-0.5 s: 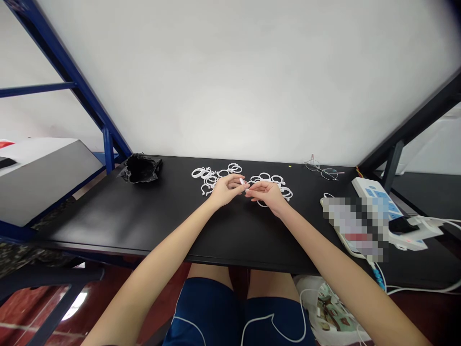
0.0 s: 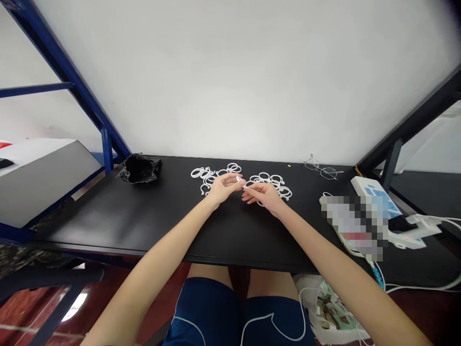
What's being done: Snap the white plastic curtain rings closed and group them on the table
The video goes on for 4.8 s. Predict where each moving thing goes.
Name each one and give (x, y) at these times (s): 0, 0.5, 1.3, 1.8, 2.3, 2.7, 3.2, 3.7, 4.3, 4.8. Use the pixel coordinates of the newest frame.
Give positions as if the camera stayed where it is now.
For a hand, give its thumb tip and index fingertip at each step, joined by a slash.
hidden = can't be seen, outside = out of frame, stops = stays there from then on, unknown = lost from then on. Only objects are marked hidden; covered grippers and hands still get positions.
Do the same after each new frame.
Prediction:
white plastic curtain ring: (241, 183) (241, 183) (244, 193) stops
white plastic curtain ring: hidden hidden hidden hidden hidden (215, 177) (213, 175) (245, 184) (243, 188) (242, 192)
left hand: (245, 182)/(243, 177) (245, 182)/(243, 177) (249, 199)/(248, 190) (226, 177)/(225, 171) (222, 179)/(217, 171) (217, 177)/(218, 172) (220, 174)/(215, 170) (249, 188)/(251, 185) (250, 192)/(249, 183) (248, 197)/(243, 193)
right hand: (245, 189)/(244, 191) (245, 189)/(244, 192) (257, 180)/(257, 180) (258, 179)/(257, 180) (259, 180)/(258, 180) (258, 181)/(258, 181) (258, 181)/(257, 181) (254, 182)/(252, 181) (249, 188)/(248, 189) (244, 191)/(245, 195)

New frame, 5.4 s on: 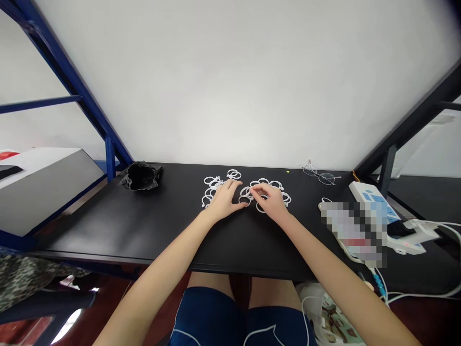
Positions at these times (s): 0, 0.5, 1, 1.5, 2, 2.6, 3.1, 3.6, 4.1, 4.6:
white plastic curtain ring: (236, 176) (236, 176) (237, 176) (241, 178) (251, 190) (252, 196) (250, 195) (249, 198) stops
left hand: (247, 203)/(245, 185) (231, 187)/(231, 181) (237, 176)/(235, 175) (242, 178)/(243, 179) (254, 190)/(252, 187) (256, 197)/(261, 188) (249, 187)/(257, 185) (249, 185)/(258, 188) stops
right hand: (252, 191)/(251, 192) (275, 183)/(271, 182) (274, 183)/(270, 182) (268, 182)/(266, 178) (253, 187)/(252, 193) (252, 188)/(252, 198) (251, 189)/(249, 198) (250, 193)/(245, 194) (250, 192)/(256, 203) (250, 192)/(256, 202)

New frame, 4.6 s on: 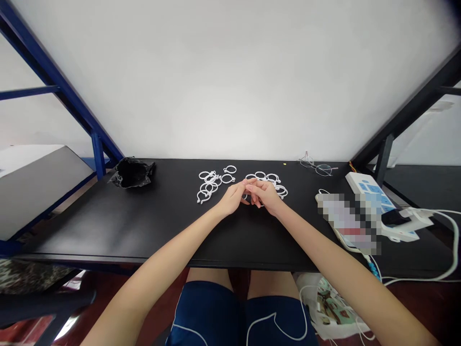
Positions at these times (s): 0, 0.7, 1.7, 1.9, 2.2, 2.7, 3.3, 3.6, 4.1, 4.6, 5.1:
white plastic curtain ring: (230, 169) (231, 169) (237, 170) (247, 171) (254, 185) (254, 191) (258, 189) (259, 187) (254, 192) (253, 190) (251, 189)
left hand: (247, 179)/(258, 179) (227, 169)/(232, 170) (234, 177)/(240, 177) (244, 179)/(248, 180) (251, 195)/(260, 197) (262, 199)/(263, 179) (262, 188)/(266, 190) (258, 185)/(258, 195) (258, 185)/(255, 198) (257, 191)/(257, 196) (254, 189)/(255, 186)
right hand: (246, 185)/(252, 195) (248, 189)/(250, 184) (262, 177)/(262, 178) (258, 175)/(259, 174) (254, 174)/(247, 185) (262, 178)/(256, 190) (265, 180)/(256, 185) (254, 181)/(246, 179) (257, 180)/(245, 183) (258, 186)/(243, 177) (258, 182)/(244, 175)

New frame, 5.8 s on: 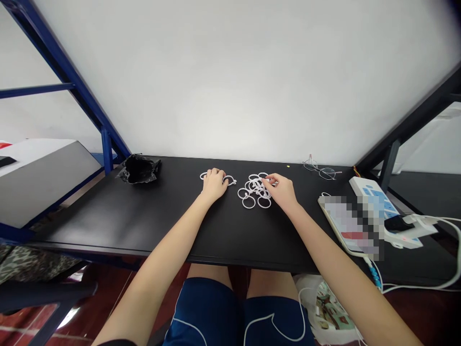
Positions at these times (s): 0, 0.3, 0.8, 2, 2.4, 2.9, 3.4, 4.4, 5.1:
white plastic curtain ring: (228, 180) (230, 184) (245, 186) (245, 198) (246, 198) (247, 198) (244, 197) (246, 188) hidden
left hand: (227, 179)/(226, 179) (227, 180)/(225, 182) (245, 181)/(247, 185) (248, 199)/(246, 201) (248, 197)/(245, 202) (248, 198)/(245, 200) (247, 197)/(249, 197) (247, 190)/(249, 180) (227, 181)/(224, 179)
right hand: (263, 179)/(265, 180) (264, 178)/(265, 178) (246, 192)/(244, 184) (246, 197)/(257, 208) (244, 197)/(258, 207) (248, 193)/(257, 205) (248, 194)/(254, 204) (252, 184)/(255, 189) (254, 184)/(256, 189)

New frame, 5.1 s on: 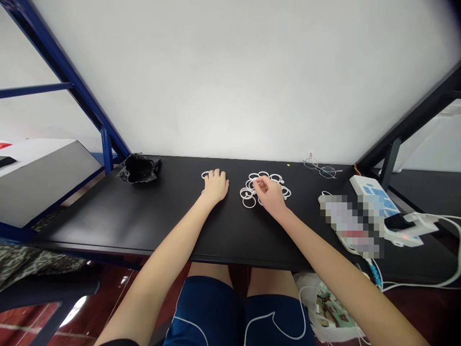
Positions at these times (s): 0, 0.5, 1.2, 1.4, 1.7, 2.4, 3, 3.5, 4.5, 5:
white plastic curtain ring: hidden (225, 180) (255, 184) (253, 193) (252, 193) (246, 184) (245, 182) (239, 175) stops
white plastic curtain ring: hidden hidden hidden hidden hidden hidden hidden (228, 181) (239, 182) (245, 186)
left hand: (228, 180)/(225, 177) (218, 175)/(226, 172) (258, 185)/(256, 180) (258, 186)/(254, 182) (256, 186)/(250, 183) (249, 176)/(241, 176) (244, 179)/(244, 180) (225, 176)/(232, 173) (237, 181)/(241, 183) (248, 189)/(254, 176)
right hand: (255, 182)/(256, 187) (254, 183)/(256, 188) (254, 182)/(248, 182) (253, 186)/(245, 187) (252, 189)/(246, 192) (248, 189)/(246, 179) (248, 186)/(255, 173) (256, 183)/(257, 174) (246, 189)/(249, 179) (249, 187)/(242, 181)

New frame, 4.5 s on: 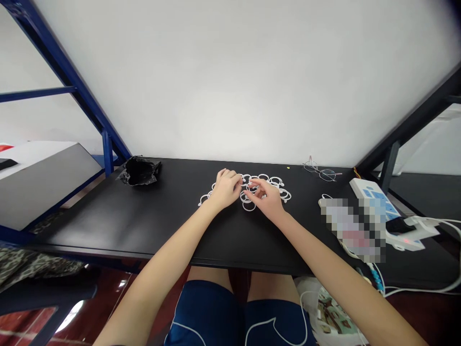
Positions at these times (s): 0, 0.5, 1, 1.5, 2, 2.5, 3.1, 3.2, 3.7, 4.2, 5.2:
white plastic curtain ring: hidden hidden hidden hidden hidden hidden (226, 180) (227, 179) (235, 174) (241, 177) (231, 171)
white plastic curtain ring: hidden hidden hidden hidden hidden (228, 184) (228, 184) (228, 185) (237, 188) (244, 183) (260, 175)
left hand: (237, 184)/(241, 186) (248, 192)/(254, 179) (243, 193)/(244, 192) (243, 194)/(241, 195) (246, 189)/(249, 177) (226, 182)/(229, 180) (225, 180)/(229, 177) (226, 179)/(229, 175) (233, 171)/(230, 167) (242, 175)/(238, 171) (228, 168)/(225, 167)
right hand: (246, 191)/(249, 182) (249, 190)/(242, 184) (246, 195)/(237, 188) (246, 196)/(237, 191) (252, 188)/(245, 184) (255, 186)/(252, 189) (256, 184)/(253, 188) (256, 184)/(253, 187) (255, 184)/(253, 188) (248, 189)/(248, 185) (259, 179)/(263, 179)

